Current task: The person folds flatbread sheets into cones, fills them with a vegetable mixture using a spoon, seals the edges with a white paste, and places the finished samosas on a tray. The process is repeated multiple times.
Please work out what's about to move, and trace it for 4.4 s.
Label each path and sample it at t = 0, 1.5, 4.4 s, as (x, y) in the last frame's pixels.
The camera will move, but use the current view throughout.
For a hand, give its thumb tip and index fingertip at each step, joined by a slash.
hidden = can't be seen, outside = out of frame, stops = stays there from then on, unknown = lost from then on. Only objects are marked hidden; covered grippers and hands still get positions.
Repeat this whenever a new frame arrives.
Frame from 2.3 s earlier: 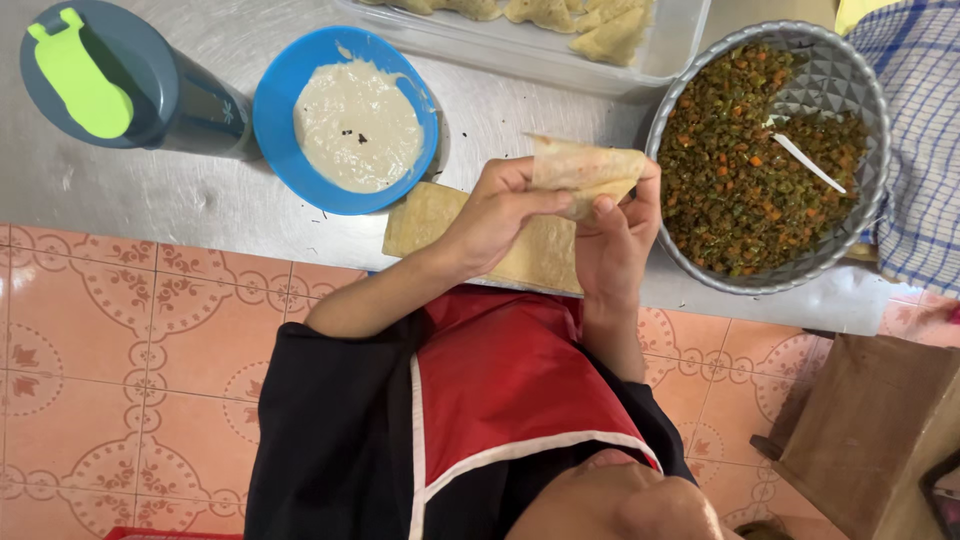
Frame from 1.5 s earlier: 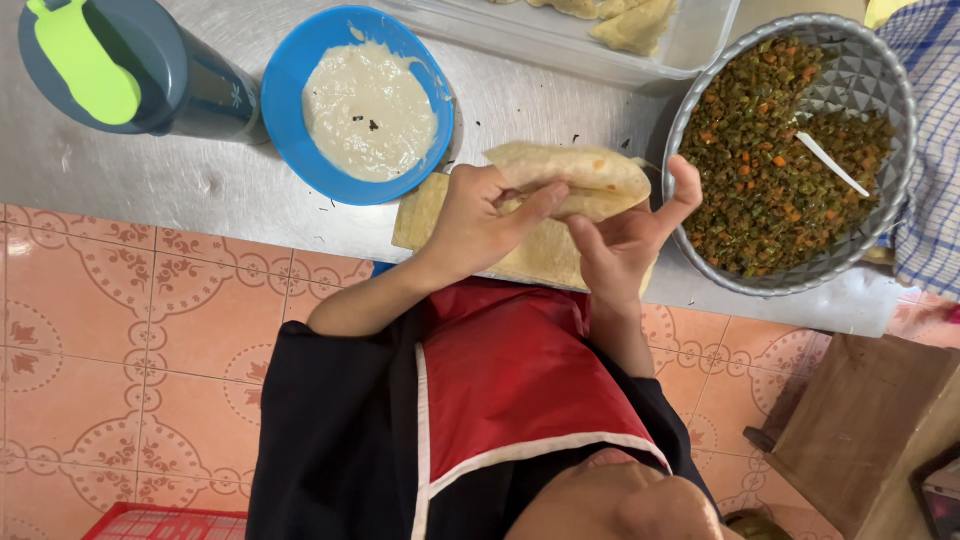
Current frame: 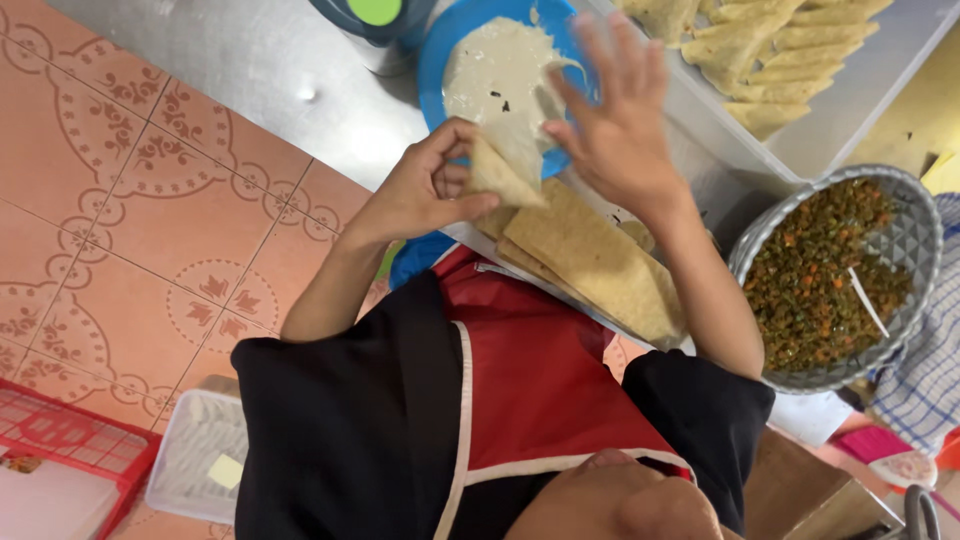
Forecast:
folded flatbread samosa: (502, 170) (621, 206) hidden
left hand: (493, 202)/(493, 145) (624, 223)/(619, 149) (776, 29)/(757, 20)
right hand: (543, 133)/(551, 85) (558, 291)/(568, 251) (697, 334)/(731, 325)

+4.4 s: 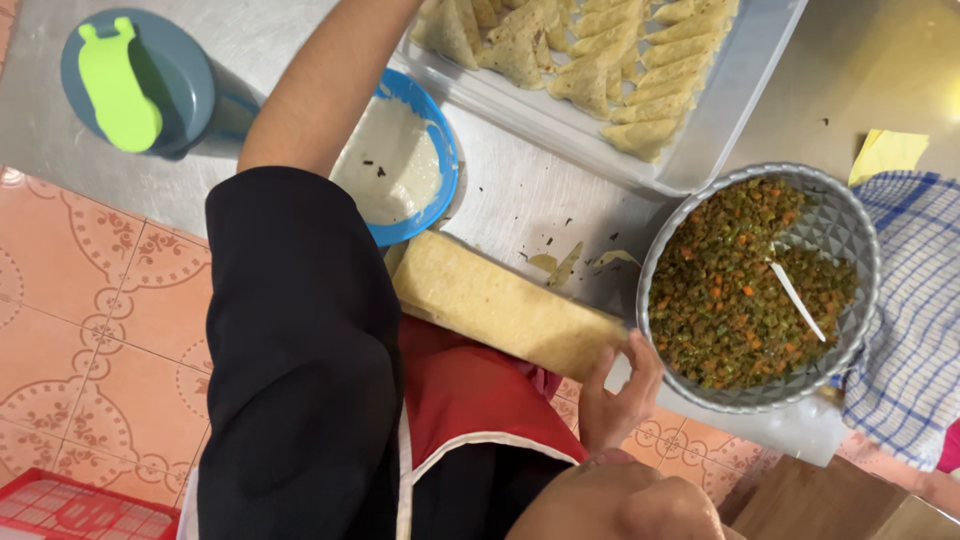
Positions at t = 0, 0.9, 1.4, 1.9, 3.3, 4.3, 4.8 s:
flatbread samosa wrapper: (510, 305) (519, 335) (518, 349) (464, 338) (420, 310) (393, 356) (452, 277)
white plastic spoon: (794, 295) (794, 295) (794, 295) (794, 295) (794, 295) (794, 295) (751, 296)
left hand: (573, 47)/(559, 42) (523, 394)/(536, 354) (501, 354)/(514, 331) (434, 371)/(442, 338) (346, 324)/(350, 266) (370, 410)/(400, 378) (484, 350)/(495, 325)
right hand: (601, 345)/(627, 332) (544, 376)/(550, 367) (541, 380)/(571, 372) (483, 350)/(540, 329) (451, 339)/(490, 271) (440, 341)/(421, 325) (773, 334)/(794, 306)

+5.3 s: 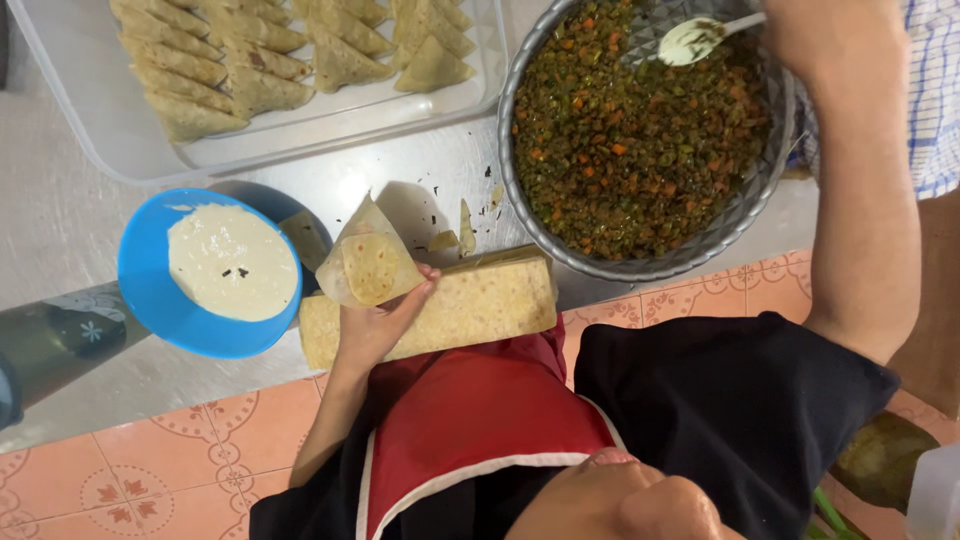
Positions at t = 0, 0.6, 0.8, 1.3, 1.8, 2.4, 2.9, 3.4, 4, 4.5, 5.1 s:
flatbread samosa wrapper: (369, 262) (388, 252) (408, 251) (447, 186) (555, 127) (579, 109) (627, 104) (594, 109) (500, 210) (443, 215) (404, 232)
white plastic spoon: (723, 29) (686, 111) (701, 131) (670, 138) (703, 137) (654, 148) (713, 125) (742, 131) (683, 125) stops
left hand: (429, 285)/(424, 272) (439, 281)/(434, 261) (448, 279)/(441, 246) (459, 236)/(461, 194) (545, 167)/(549, 134) (558, 147)/(556, 130) (612, 155)/(615, 97) (602, 173)/(603, 113) (425, 238)/(407, 202) (424, 290)/(410, 244) (436, 287)/(426, 242)
right hand: (769, 33)/(754, 5) (750, 109)/(749, 99) (765, 131)/(764, 128) (712, 134)/(713, 135) (738, 151)/(739, 155) (701, 152)/(696, 161) (782, 149)/(779, 157) (768, 170)/(779, 156) (520, 249)/(510, 195) (482, 226)/(492, 188) (464, 252)/(479, 173)

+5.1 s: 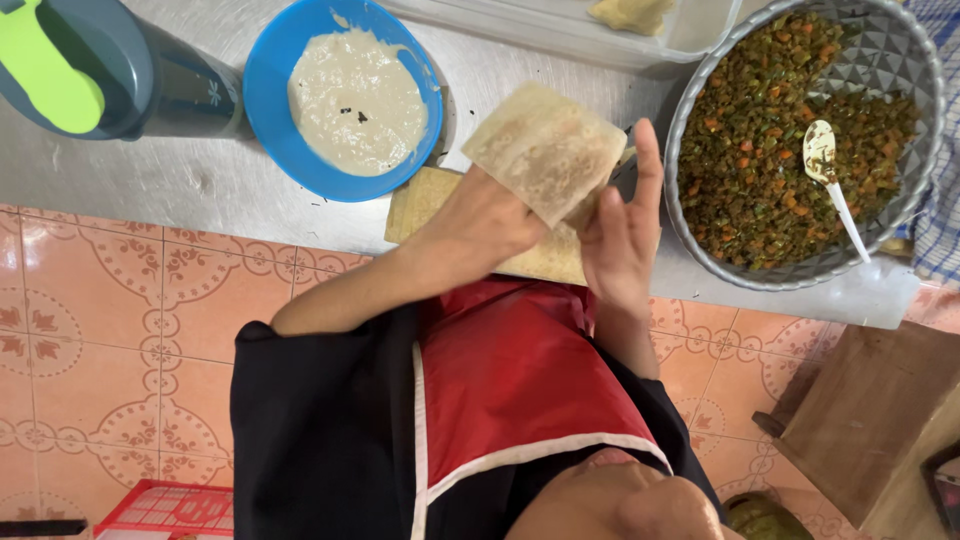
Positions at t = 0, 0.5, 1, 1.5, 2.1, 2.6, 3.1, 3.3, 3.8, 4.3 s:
flatbread samosa wrapper: (547, 153) (560, 186) (559, 245) (544, 203) (400, 205) (326, 177) (388, 206) (409, 189) (446, 185) (514, 213)
left hand: (548, 223)/(578, 172) (552, 214)/(557, 177) (523, 278)/(535, 268) (520, 251)/(513, 223) (408, 247)/(385, 194) (354, 212)/(317, 147) (393, 245)/(383, 153) (411, 231)/(394, 135) (459, 208)/(439, 149) (497, 216)/(512, 174)
right hand: (600, 201)/(644, 135) (570, 228)/(643, 172) (587, 209)/(602, 170) (550, 223)/(597, 178) (428, 191)/(414, 130) (362, 88)/(406, 84) (422, 138)/(407, 180) (484, 216)/(450, 176) (510, 210)/(504, 171) (541, 192)/(570, 155)

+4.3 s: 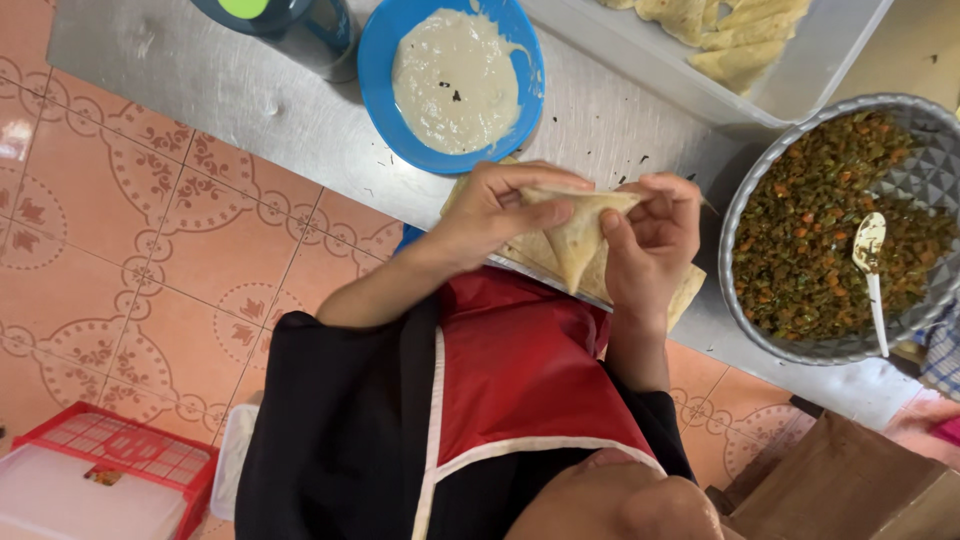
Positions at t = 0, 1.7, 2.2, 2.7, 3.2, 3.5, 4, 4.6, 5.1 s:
flatbread samosa wrapper: hidden (629, 240) (629, 240) (616, 253) (628, 246) (624, 241) (603, 239) (613, 236) (616, 236)
left hand: (568, 222)/(588, 187) (597, 79)/(584, 59) (596, 250)/(605, 225) (656, 295)/(663, 267) (660, 317)/(642, 288) (648, 318)/(636, 289) (615, 290)/(613, 282) (637, 311)/(632, 285) (624, 303)/(633, 290)
right hand: (604, 213)/(642, 186) (606, 239)/(600, 219) (817, 290)/(825, 269) (665, 298)/(703, 290) (652, 299)/(684, 287) (646, 301)/(680, 288) (653, 302)/(685, 298) (631, 303)/(663, 289) (629, 304)/(667, 285)

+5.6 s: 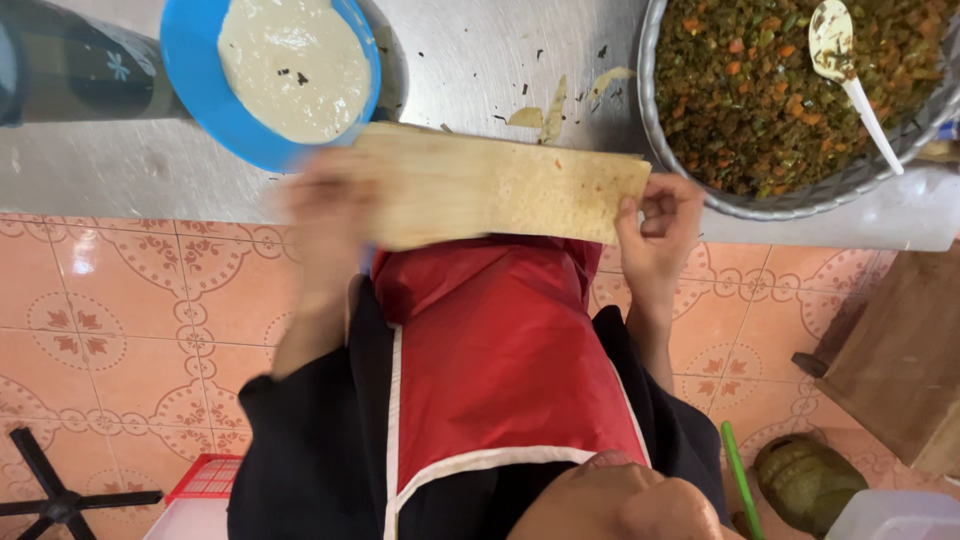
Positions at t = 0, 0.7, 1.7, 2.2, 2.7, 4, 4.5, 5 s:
flatbread samosa wrapper: (495, 187) (549, 223) (462, 319) (578, 173) (531, 238) (557, 212) (541, 149) (570, 114)
white plastic spoon: (850, 84) (850, 84) (850, 84) (850, 84) (850, 84) (850, 84) (893, 158) (824, 116)
left hand: (422, 182)/(426, 175) (553, 240)/(556, 217) (487, 291)/(495, 249) (559, 189)/(573, 109) (536, 148)/(544, 133) (508, 291)/(542, 263) (527, 195)/(558, 151) (540, 169)/(554, 135)
right hand: (625, 198)/(655, 178) (577, 220)/(643, 153) (596, 234)/(639, 162) (627, 131)/(731, 81) (581, 201)/(644, 173) (746, 145)/(753, 123) outside (875, 147)/(879, 137)

